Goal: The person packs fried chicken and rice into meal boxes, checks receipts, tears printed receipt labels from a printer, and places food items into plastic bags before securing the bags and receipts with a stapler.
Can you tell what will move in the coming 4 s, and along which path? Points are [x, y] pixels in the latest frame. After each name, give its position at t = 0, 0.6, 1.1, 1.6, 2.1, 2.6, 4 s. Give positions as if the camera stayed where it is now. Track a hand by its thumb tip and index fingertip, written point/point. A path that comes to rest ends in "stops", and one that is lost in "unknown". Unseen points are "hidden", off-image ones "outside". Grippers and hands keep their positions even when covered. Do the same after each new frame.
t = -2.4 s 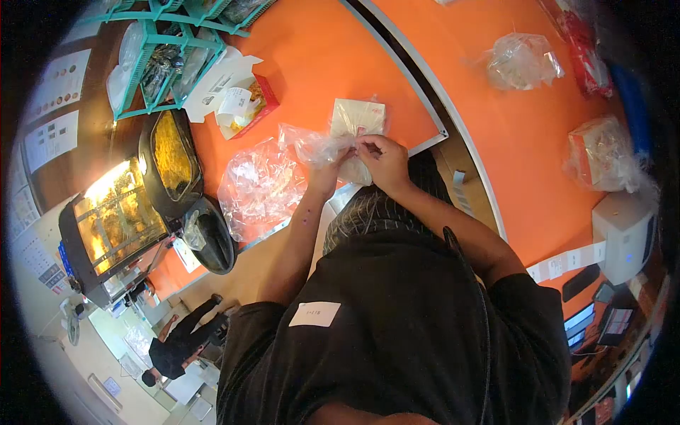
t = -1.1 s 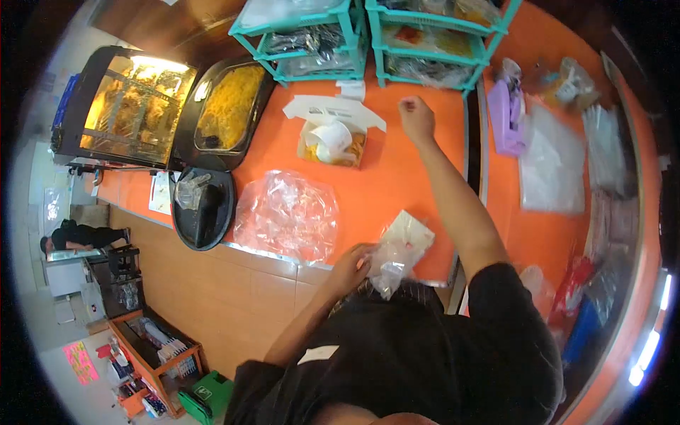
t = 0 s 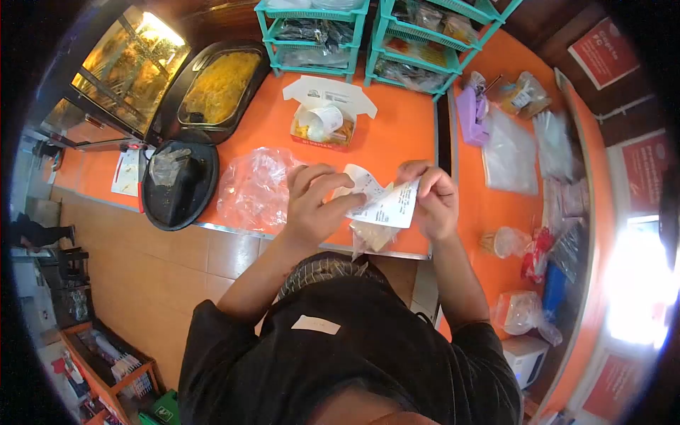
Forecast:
long printed receipt: [380, 200] [350, 225] [344, 225] [356, 234] [353, 234] [353, 238] [360, 236]
left hand: [349, 205]/[356, 199] [295, 212]/[315, 206] [326, 243]/[337, 238] [331, 290]/[341, 283] [328, 295]/[339, 286] [331, 300]/[342, 292] [342, 293]/[352, 285]
right hand: [418, 186]/[417, 186] [346, 238]/[347, 226] [346, 208]/[338, 202] [371, 175]/[352, 161] [368, 175]/[351, 159] [367, 183]/[349, 165] [382, 181]/[367, 167]

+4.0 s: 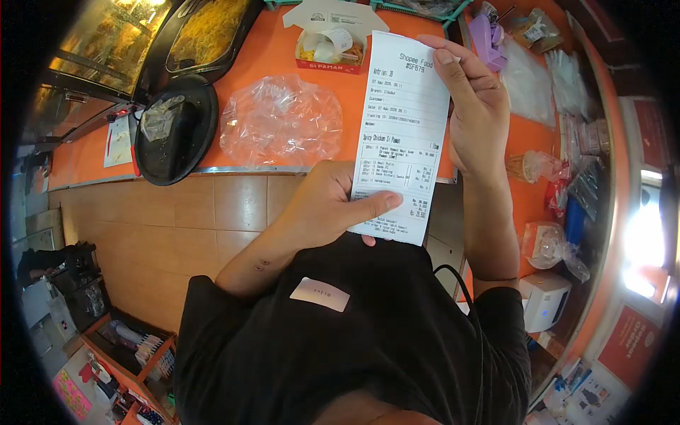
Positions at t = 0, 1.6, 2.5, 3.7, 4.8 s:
meal box in tied clear bag: [434, 123] [434, 123] [434, 123] [424, 134] [410, 120]
long printed receipt: [401, 138] [408, 149] [438, 180] [417, 155] [403, 159]
left hand: [397, 197]/[405, 190] [404, 206]/[412, 199] [424, 199]/[423, 190] [416, 137]/[408, 133] [398, 139]/[393, 140]
right hand: [441, 53]/[417, 42] [448, 62]/[426, 51] [462, 143]/[452, 132] [432, 139]/[441, 130] [492, 8]/[491, 11]

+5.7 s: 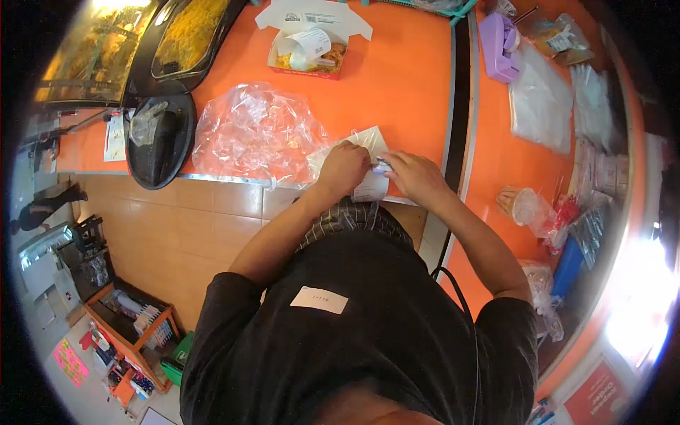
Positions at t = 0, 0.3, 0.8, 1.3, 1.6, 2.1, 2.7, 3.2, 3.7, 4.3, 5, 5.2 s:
meal box in tied clear bag: [355, 155] [353, 157] [352, 160] [362, 158] [387, 168] [453, 157] [509, 151] stops
long printed receipt: [372, 184] [371, 186] [371, 186] [370, 181] [417, 153] hidden hidden [523, 176] stops
small purple stapler: [382, 166] [378, 166] [375, 161] [448, 185] [442, 235] [422, 200] [392, 155] [393, 134] stops
blue-handled scissors: hidden hidden hidden hidden hidden hidden hidden hidden hidden hidden [140, 286] [108, 269]
left hand: [368, 165]/[363, 163] [367, 165]/[363, 163] [366, 161]/[360, 162] [350, 168]/[344, 158] [399, 161]/[399, 147] [513, 174]/[524, 157] [331, 181]/[334, 165] [265, 191]/[268, 187] [274, 195]/[272, 191] [258, 213]/[254, 206] [137, 294]/[138, 286] [145, 310]/[146, 304]
right hand: [389, 175]/[385, 151] [384, 177]/[383, 160] [381, 170]/[382, 164] [437, 189]/[447, 189] [439, 235]/[447, 229] [412, 198]/[418, 190] [387, 161]/[395, 150] unknown

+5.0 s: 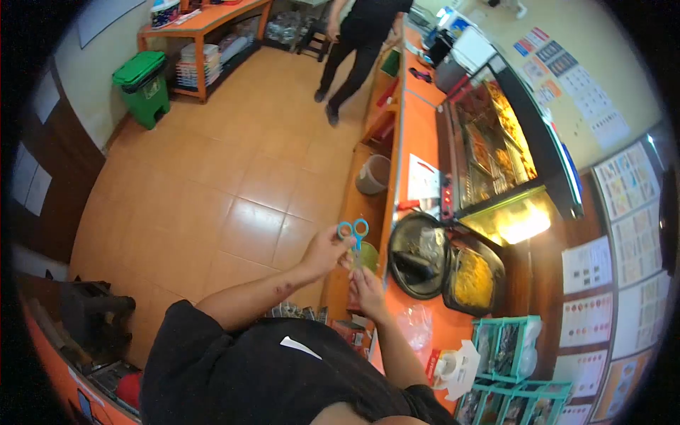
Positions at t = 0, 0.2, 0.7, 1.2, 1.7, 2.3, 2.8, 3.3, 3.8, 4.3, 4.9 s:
blue-handled scissors: [355, 242] [361, 158] [363, 78] hidden hidden hidden hidden hidden hidden hidden hidden
empty clear plastic bag: [415, 325] [415, 325] [415, 325] [415, 325] [410, 346] [402, 351] stops
red and white meal box: [446, 370] [446, 370] [446, 370] [446, 370] [446, 370] [444, 370] [430, 392] [447, 388] [437, 384] [442, 385] [434, 385]
short curled receipt: [448, 369] [448, 369] [448, 369] [448, 369] [448, 369] [448, 369] [436, 383] [431, 329] [437, 335] [445, 337] [445, 337]
left hand: [351, 237]/[352, 235] [293, 182]/[292, 180] [194, 267]/[194, 273] [220, 221]/[218, 222] [411, 343]/[418, 331] [409, 344]/[423, 336] [439, 374]/[445, 375] [425, 341]/[432, 334] [425, 353]/[432, 343] [447, 378]/[455, 375] [449, 378]/[448, 376]
right hand: [359, 269]/[354, 276] [361, 174]/[362, 180] [358, 86]/[354, 87] [394, 243]/[394, 244] [419, 378]/[415, 379] [432, 384]/[434, 389] [416, 408]/[420, 413] [448, 405]/[458, 414] [444, 408]/[444, 412] [441, 408]/[439, 406] [437, 407]/[437, 409]

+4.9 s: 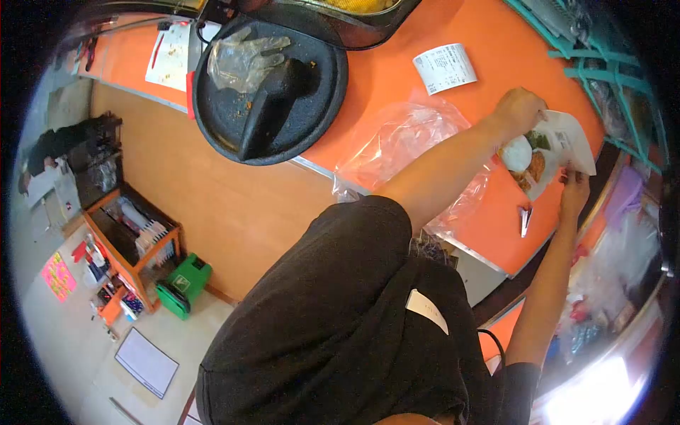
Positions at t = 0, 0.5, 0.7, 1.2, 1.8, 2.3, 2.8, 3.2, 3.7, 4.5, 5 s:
red and white meal box: [531, 155] [528, 152] [530, 158] [539, 169] [534, 167] [527, 159] [528, 159] [525, 160] [525, 159] [533, 146] [533, 146]
left hand: [543, 122]/[541, 114] [488, 67]/[491, 31] [551, 134]/[562, 105] [568, 136]/[566, 127] [534, 132]/[542, 125] [507, 144]/[520, 127] [515, 147]/[527, 125] [500, 155]/[526, 130] [502, 172]/[534, 158] [519, 169]/[544, 155] [522, 172]/[545, 164]
right hand: [569, 162]/[573, 159] [587, 166]/[589, 163] [587, 170]/[589, 166] [586, 177]/[588, 174] [567, 194]/[570, 180] [551, 190]/[561, 182] [549, 189]/[557, 183] [533, 198]/[554, 183] [525, 196]/[543, 179] [625, 225]/[619, 223] [630, 235]/[627, 230]

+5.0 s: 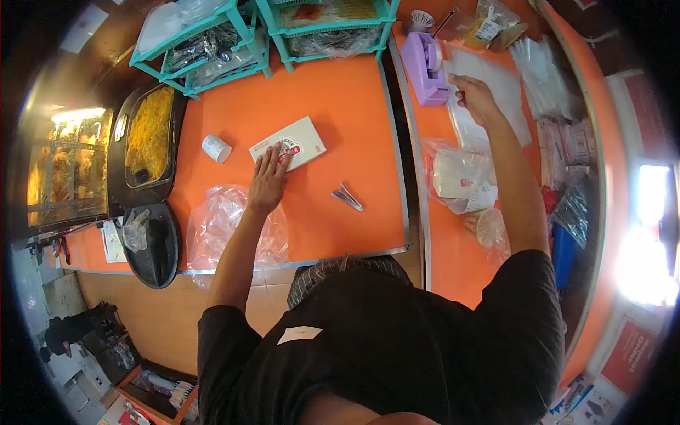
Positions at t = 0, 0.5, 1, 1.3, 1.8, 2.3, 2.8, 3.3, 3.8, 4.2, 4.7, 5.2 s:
small white sticker label: hidden hidden [458, 359] [458, 359] [459, 362] [428, 321] [377, 256] [299, 168] [305, 169] [309, 166] hidden hidden
left hand: [284, 174]/[289, 151] [291, 178]/[296, 154] [316, 211]/[320, 199] [445, 360]/[453, 359] [459, 378]/[463, 372] [449, 367]/[452, 366] [343, 264]/[341, 257] [283, 177]/[288, 164] [285, 177]/[297, 164] [291, 172]/[296, 160] [248, 217]/[234, 197] [198, 267]/[186, 262]
right hand: [451, 76]/[448, 79] [453, 92]/[455, 99] [462, 369]/[464, 371] [453, 363]/[454, 361] [453, 374]/[461, 371] [449, 377]/[453, 372] [385, 276]/[383, 274] [299, 165]/[309, 169] [302, 170]/[302, 175] [302, 170]/[303, 172] [319, 198]/[324, 175] [234, 283]/[222, 275]

